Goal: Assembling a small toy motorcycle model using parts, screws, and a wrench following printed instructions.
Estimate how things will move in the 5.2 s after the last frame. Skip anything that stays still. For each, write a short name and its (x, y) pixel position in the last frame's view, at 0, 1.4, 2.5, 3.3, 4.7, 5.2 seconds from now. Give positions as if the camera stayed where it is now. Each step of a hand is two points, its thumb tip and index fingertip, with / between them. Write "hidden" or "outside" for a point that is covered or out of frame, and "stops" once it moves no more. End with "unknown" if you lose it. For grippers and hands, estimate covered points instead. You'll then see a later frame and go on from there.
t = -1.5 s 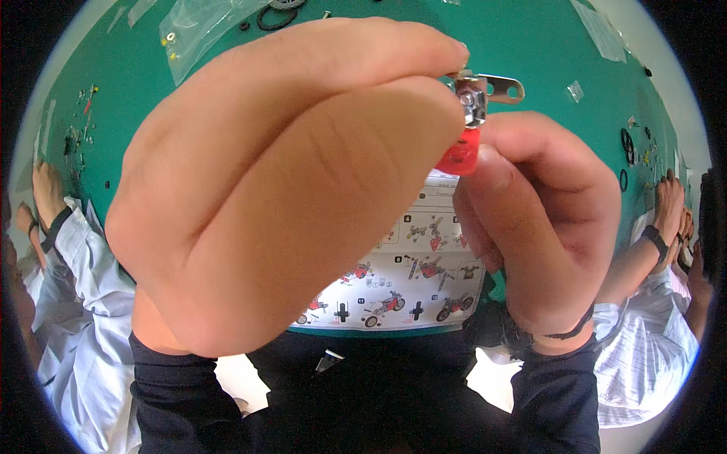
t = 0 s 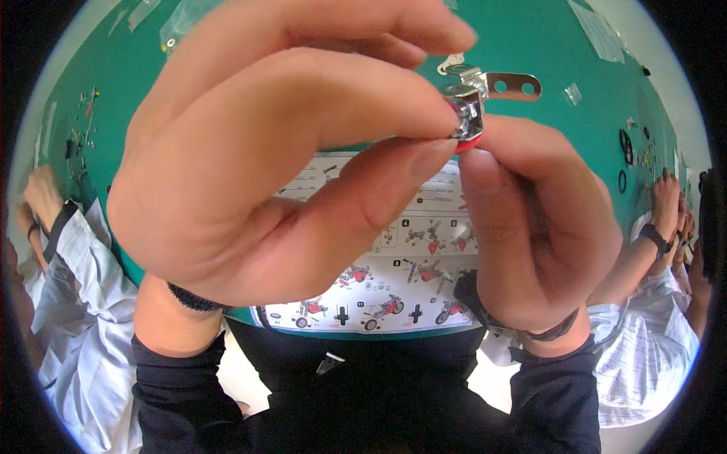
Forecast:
red triangular plate with metal bracket assembly: (470, 119) (462, 165) (481, 183) (506, 197) (486, 213) (485, 219)
left hand: (395, 139)/(420, 104) (392, 136)/(400, 111) (363, 140)/(374, 150) (423, 228)/(459, 168) (417, 165)/(442, 153) (443, 197)/(455, 138)
right hand: (477, 163)/(461, 128) (510, 169)/(489, 149) (507, 165)/(467, 154) (495, 188)/(475, 165) (512, 210)/(530, 143) (513, 215)/(543, 115)

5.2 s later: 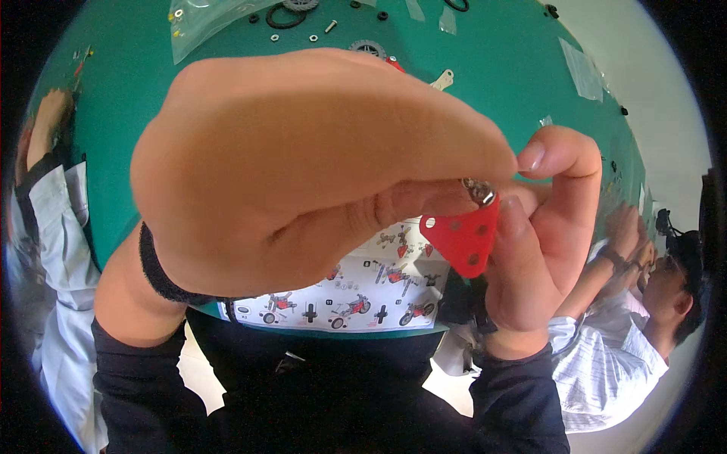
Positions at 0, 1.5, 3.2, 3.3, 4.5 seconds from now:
red triangular plate with metal bracket assembly: (466, 227) (434, 285) (446, 204) (450, 200) (425, 103)
thin metal screwdriver: hidden (463, 266) (489, 201) (489, 199) (498, 153)
left hand: (430, 205)/(448, 153) (402, 251)/(412, 230) (386, 180)/(397, 154) (386, 176)/(392, 142) (390, 99)/(395, 77)
right hand: (491, 225)/(526, 143) (490, 254)/(551, 215) (528, 199)/(502, 167) (542, 206)/(514, 171) (549, 146)/(447, 99)

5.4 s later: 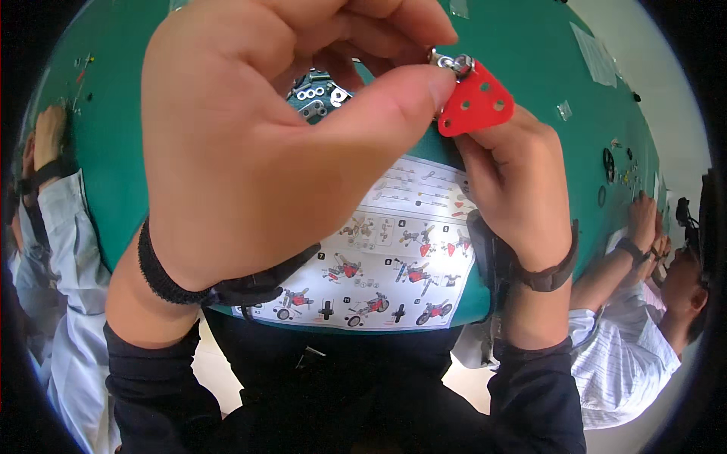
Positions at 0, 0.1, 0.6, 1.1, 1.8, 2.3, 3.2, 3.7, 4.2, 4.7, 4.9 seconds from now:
red triangular plate with metal bracket assembly: (470, 95) (470, 91) (467, 88) (501, 134) (470, 120) (480, 144) (490, 150) (468, 136) (457, 163) (459, 172) (468, 166)
thin metal screwdriver: (511, 118) (509, 117) (502, 112) (514, 120) (536, 136) (521, 139) (507, 147) (485, 138) (466, 165) hidden hidden
left hand: (444, 88)/(462, 17) (457, 94)/(479, 22) (462, 86)/(501, 23) (417, 108)/(480, 33) (397, 88)/(408, 53) (374, 92)/(375, 65) (459, 120)/(442, 95) (452, 102)/(426, 94) (431, 130)/(416, 129) (447, 154)/(435, 135) (445, 147)/(440, 122)
right hand: (466, 135)/(454, 118) (465, 130)/(457, 114) (504, 117)/(493, 103) (504, 145)/(495, 122) (551, 149)/(538, 121) (533, 161)/(539, 133) (508, 158)/(525, 137) (485, 165)/(504, 133) (451, 182)/(481, 175) (470, 178)/(482, 194) (493, 154)/(478, 208)

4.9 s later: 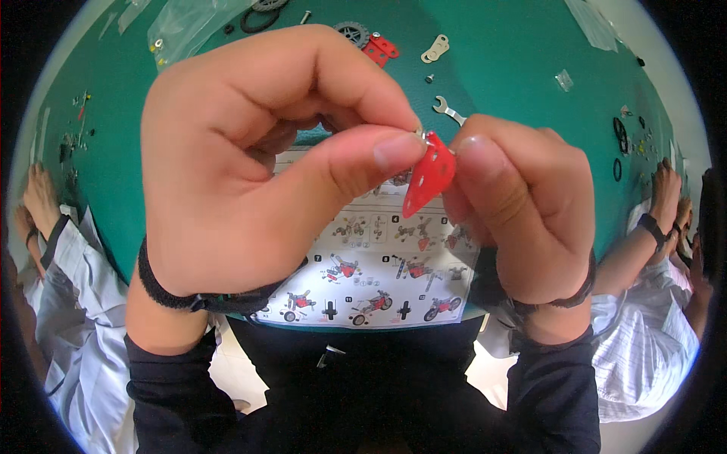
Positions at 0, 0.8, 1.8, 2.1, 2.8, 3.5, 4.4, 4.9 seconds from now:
red triangular plate with metal bracket assembly: (428, 170) (473, 120) (482, 116) (476, 122) (474, 138) (464, 169) (463, 136) (410, 75)
left hand: (400, 154)/(391, 128) (386, 144)/(388, 56) (397, 154)/(397, 51) (373, 140)/(391, 60) (371, 149)/(381, 78) (387, 193)/(399, 115) (378, 160)/(374, 97) (376, 79)/(384, 62)
right hand: (453, 154)/(458, 209) (495, 106)/(465, 163) (506, 102)/(466, 176) (500, 104)/(448, 159) (483, 155)/(433, 136) (462, 167)/(461, 156) (474, 138)/(465, 113) (452, 101)/(439, 86)

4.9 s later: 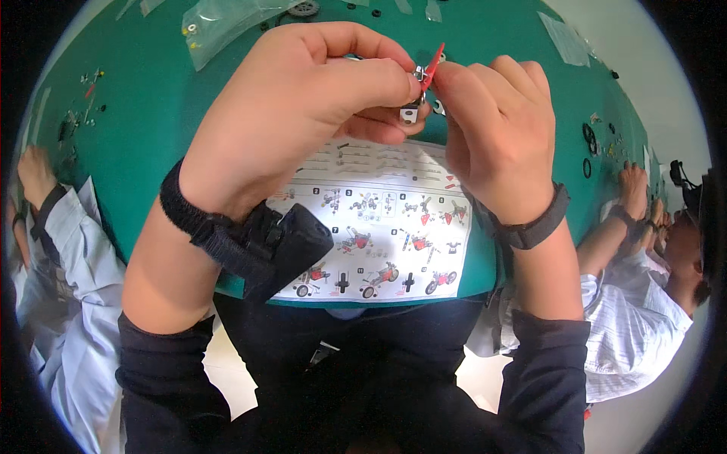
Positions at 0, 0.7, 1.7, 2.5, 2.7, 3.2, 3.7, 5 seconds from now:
red triangular plate with metal bracket assembly: (428, 77) (426, 95) (452, 112) (467, 148) (472, 164) (466, 122) (449, 77) (456, 107)
thin metal screwdriver: hidden (442, 107) (468, 119) (454, 116) (451, 115) (508, 134) (492, 89) hidden
left hand: (409, 76)/(407, 67) (408, 97)/(411, 87) (438, 127)/(432, 99) (400, 137)/(430, 115) (404, 147)/(433, 131) (417, 128)/(427, 80) (424, 94)/(431, 43) (412, 103)/(438, 77)
right hand: (450, 101)/(444, 88) (445, 125)/(433, 99) (485, 106)/(461, 70) (467, 111)/(443, 87) (465, 114)/(448, 103) (517, 73)/(452, 53) (534, 65)/(443, 46) (465, 114)/(459, 106)

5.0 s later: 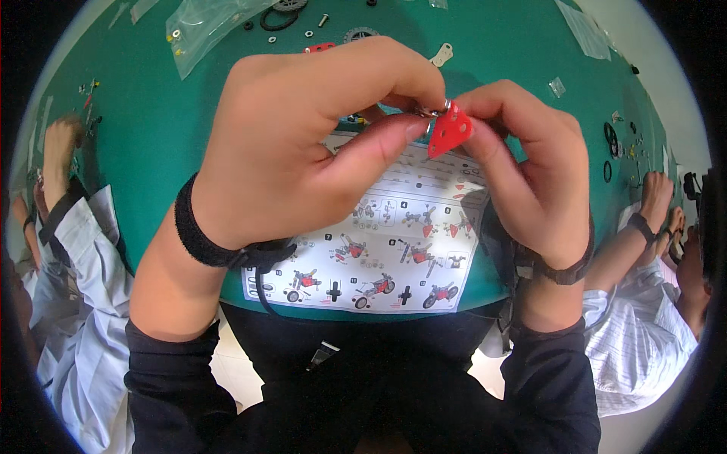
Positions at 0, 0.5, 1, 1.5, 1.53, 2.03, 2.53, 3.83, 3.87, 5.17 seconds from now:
red triangular plate with metal bracket assembly: (448, 126) (464, 132) (468, 150) (456, 131) (456, 129) (450, 141) (432, 139) (421, 120) (422, 120) (419, 150)
thin metal screwdriver: hidden hidden hidden (491, 138) (490, 137) (477, 143) (464, 154) hidden hidden hidden
left hand: (398, 123)/(425, 93) (428, 153)/(432, 88) (428, 163)/(438, 108) (428, 151)/(426, 87) (426, 150)/(424, 87) (429, 146)/(421, 98) (407, 141)/(407, 103) (385, 121)/(396, 94) (380, 122)/(392, 95) (403, 137)/(391, 115)
right hand: (462, 130)/(455, 120) (482, 124)/(463, 143) (506, 91)/(489, 176) (537, 78)/(481, 184) (543, 84)/(482, 186) (499, 154)/(471, 176) (450, 192)/(456, 158) (462, 116)/(454, 99) (461, 116)/(453, 102) (450, 161)/(438, 143)

